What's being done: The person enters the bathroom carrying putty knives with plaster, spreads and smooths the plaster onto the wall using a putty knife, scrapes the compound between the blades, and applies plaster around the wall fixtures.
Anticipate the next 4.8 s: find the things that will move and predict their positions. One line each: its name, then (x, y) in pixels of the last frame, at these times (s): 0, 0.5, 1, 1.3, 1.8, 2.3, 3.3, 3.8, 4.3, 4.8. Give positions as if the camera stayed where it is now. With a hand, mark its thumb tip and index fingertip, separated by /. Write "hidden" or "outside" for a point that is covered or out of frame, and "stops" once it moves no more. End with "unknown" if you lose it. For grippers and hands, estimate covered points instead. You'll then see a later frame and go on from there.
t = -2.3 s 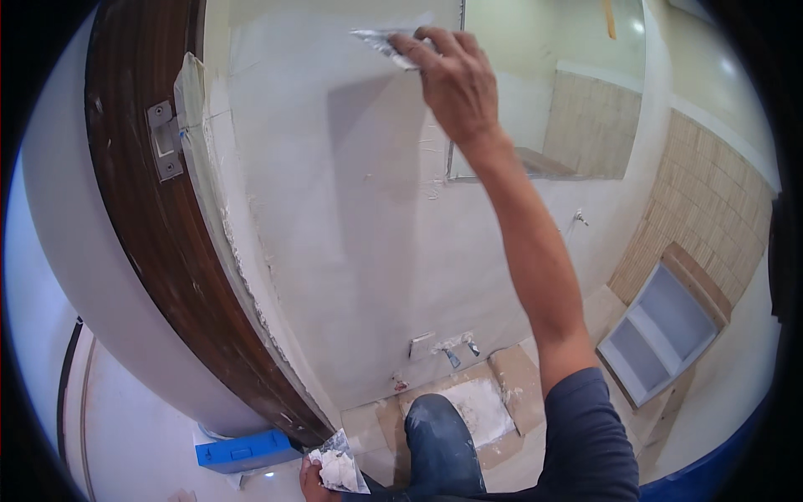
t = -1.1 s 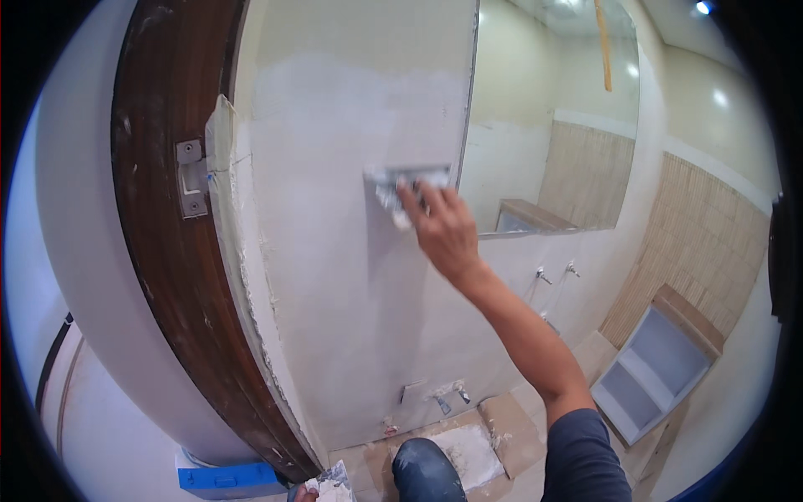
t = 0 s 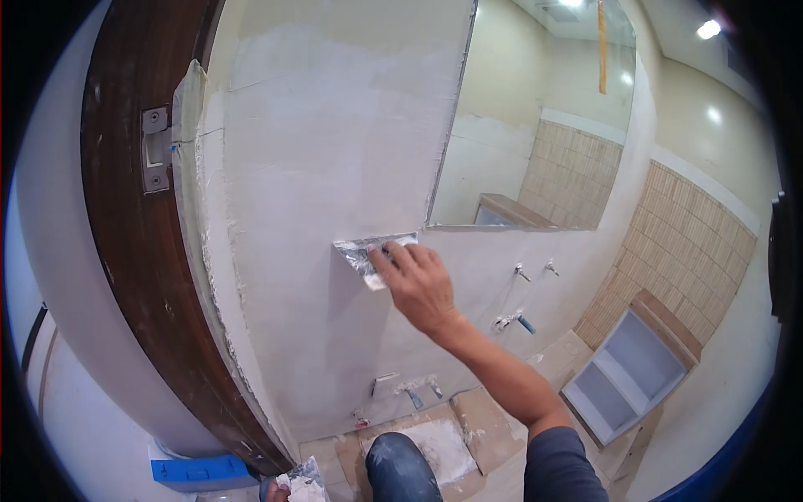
wide steel putty knife, lightly smeared: (371, 255) (402, 89) (383, 257) (464, 107) (416, 92) (386, 43) (368, 110) (317, 227) (360, 61) (328, 282)
wide steel putty knife heaped with plaster: (302, 484) (305, 490) (298, 497) (302, 495) (287, 499) (292, 497) (293, 497) (294, 497) (300, 495) (294, 497)
left hand: (286, 488)/(291, 477) (284, 487)/(291, 478) (277, 492)/(283, 481) (278, 487)/(283, 475) (265, 496)/(272, 486) (268, 492)/(275, 482) stops
right hand: (399, 255)/(382, 231) (424, 111)/(413, 91) (399, 260)/(395, 239) (460, 119)/(462, 123) (391, 111)/(401, 115) (418, 61)/(397, 38) (398, 133)/(379, 100) (333, 243)/(314, 219) (388, 85)/(375, 62) (355, 281)/(333, 260)

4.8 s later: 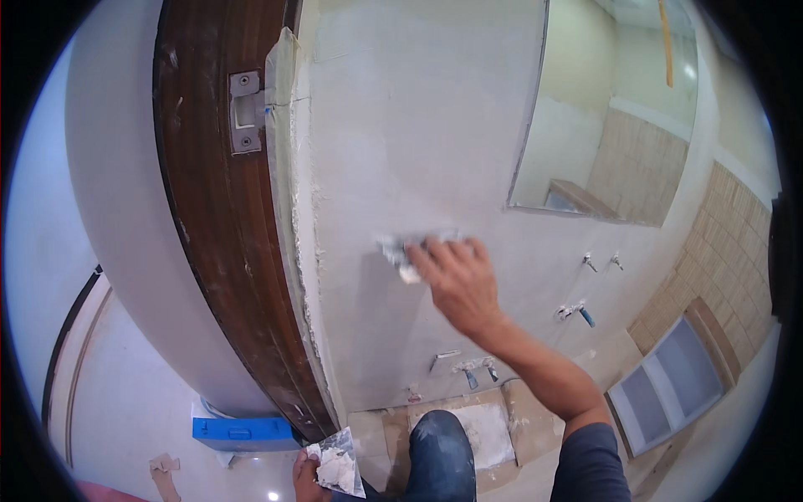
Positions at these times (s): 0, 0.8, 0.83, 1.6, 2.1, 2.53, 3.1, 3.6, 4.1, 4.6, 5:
wide steel putty knife, lightly smeared: (412, 252) (375, 170) (383, 138) (395, 271) (431, 417) (418, 426) (407, 445) (414, 426) (449, 206) (381, 55) (360, 55)
wide steel putty knife heaped with plaster: (336, 464) (336, 466) (336, 466) (347, 455) (371, 417) (364, 428) (366, 440) (347, 421) (335, 456) (325, 453) (332, 447)
left hand: (314, 454)/(319, 443) (314, 456)/(319, 445) (314, 457)/(319, 446) (326, 446)/(331, 433) (344, 421)/(349, 405) (337, 423)/(344, 412) (348, 420)/(359, 410) (323, 413)/(329, 400) (312, 452)/(316, 440) (300, 450)/(303, 440) (308, 443)/(310, 432)
right hand: (438, 254)/(418, 231) (412, 170)/(388, 146) (419, 150)/(393, 123) (412, 290)/(395, 264) (434, 432)/(433, 417) (442, 434)/(421, 420) (448, 441)/(407, 453) (437, 428)/(416, 421) (466, 225)/(454, 195) (414, 62)/(371, 59) (388, 61)/(345, 64)

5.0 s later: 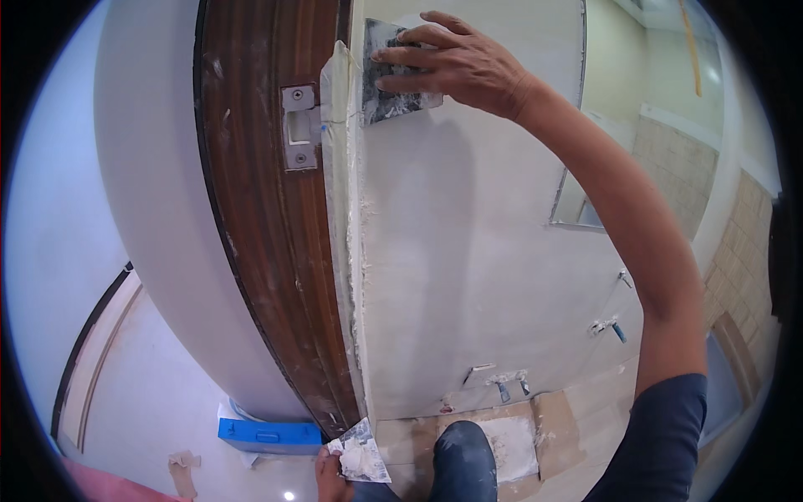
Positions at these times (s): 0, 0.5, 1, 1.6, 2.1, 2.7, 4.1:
wide steel putty knife, lightly smeared: (395, 73) (451, 62) (389, 77) (500, 77) (442, 70) (390, 75) (450, 62)
right hand: (423, 79)/(381, 83) (483, 71)/(436, 69) (417, 80)/(376, 86) (526, 82)/(487, 79) (486, 79)/(435, 75) (419, 82)/(375, 86) (479, 80)/(462, 57)

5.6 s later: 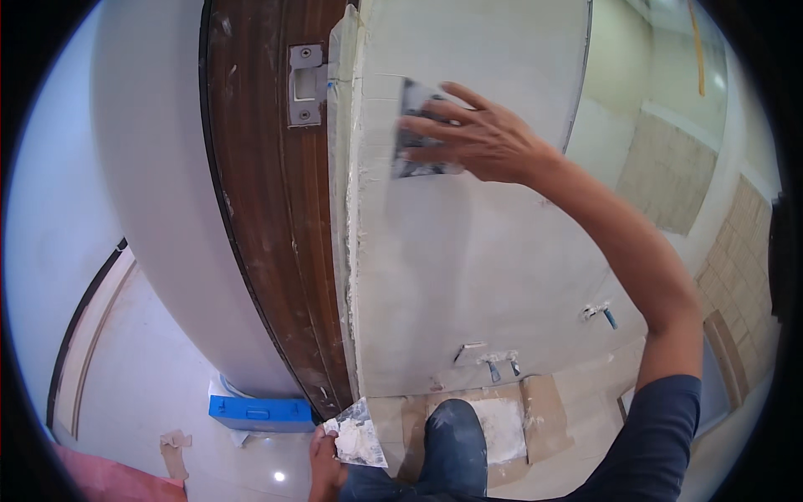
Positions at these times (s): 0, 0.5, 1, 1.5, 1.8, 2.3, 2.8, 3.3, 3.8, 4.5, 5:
wide steel putty knife, lightly smeared: (424, 129) (398, 145) (477, 186) (416, 200) (485, 172) (439, 45) (441, 260) (428, 31) (422, 256) (460, 111) (481, 208)
right hand: (451, 148)/(413, 156) (425, 157)/(389, 164) (487, 205)/(452, 200) (437, 217)/(403, 218) (502, 182)/(467, 167) (454, 70)/(426, 35) (449, 272)/(428, 251) (466, 40)/(439, 10) (430, 276)/(404, 255) (479, 129)/(443, 99) (497, 223)/(470, 202)

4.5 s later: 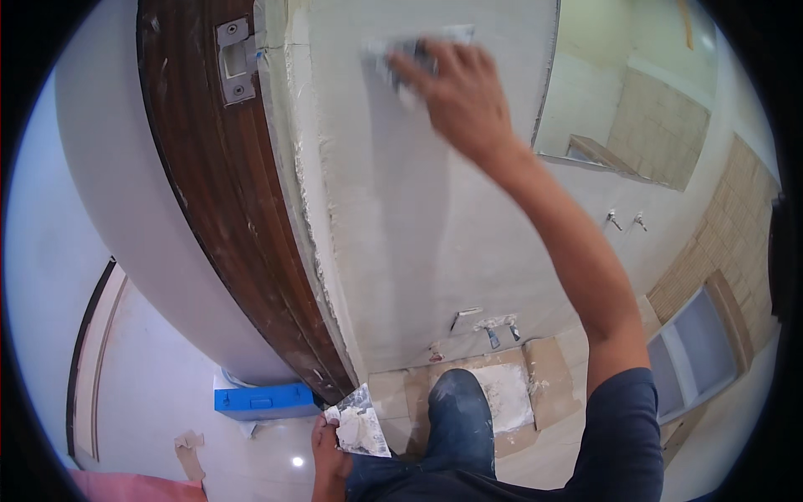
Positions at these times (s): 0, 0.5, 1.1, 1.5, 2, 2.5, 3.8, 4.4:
wide steel putty knife, lightly smeared: (414, 63) (450, 164) (437, 125) (465, 172) (483, 43) (447, 283) (402, 406) (410, 423)
wide steel putty knife heaped with plaster: (358, 424) (349, 426) (357, 427) (352, 429) (359, 426) (369, 407) (379, 392) (385, 398)
left hand: (334, 418)/(337, 405) (324, 419)/(329, 410) (332, 418)/(337, 408) (330, 420)/(335, 411) (334, 417)/(340, 409) (342, 403)/(346, 386) (384, 375)/(378, 379) (378, 373)/(375, 373)
right hand: (438, 80)/(393, 53) (470, 178)/(436, 158) (459, 147)/(419, 126) (482, 187)/(450, 168) (509, 60)/(480, 29) (451, 298)/(447, 265) (408, 396)/(400, 395) (421, 414)/(409, 408)

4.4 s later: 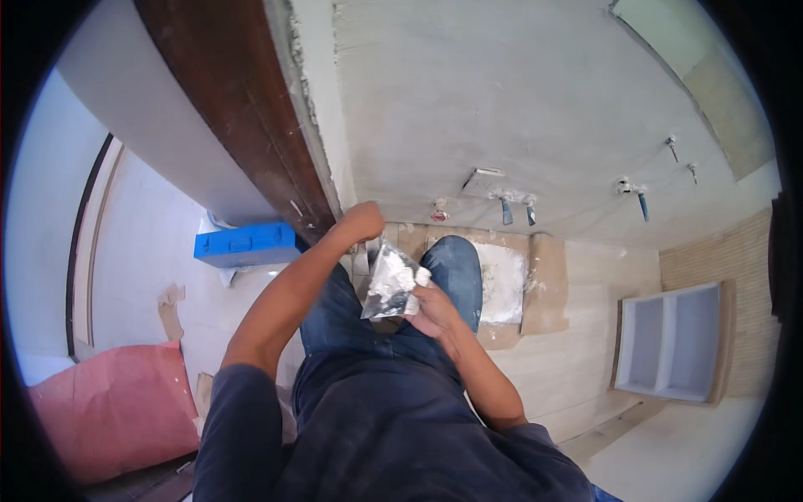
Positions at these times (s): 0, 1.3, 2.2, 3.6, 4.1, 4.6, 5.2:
wide steel putty knife, lightly smeared: (394, 284) (419, 243) (443, 265) (447, 234) (433, 234) (410, 244) (379, 256)
wide steel putty knife heaped with plaster: (373, 250) (368, 251) (362, 259) (366, 261) (394, 253) (392, 242) (413, 220)
left hand: (371, 218)/(367, 219) (336, 255)/(343, 245) (339, 238)/(353, 223) (336, 247)/(346, 232) (371, 262)/(376, 244) (376, 259)/(375, 246) (388, 278)/(378, 270)
right hand: (408, 276)/(396, 266) (430, 262)/(425, 234) (451, 256)/(442, 248) (467, 232)/(461, 216) (437, 252)/(447, 231) (400, 274)/(400, 257) (422, 249)/(412, 235)

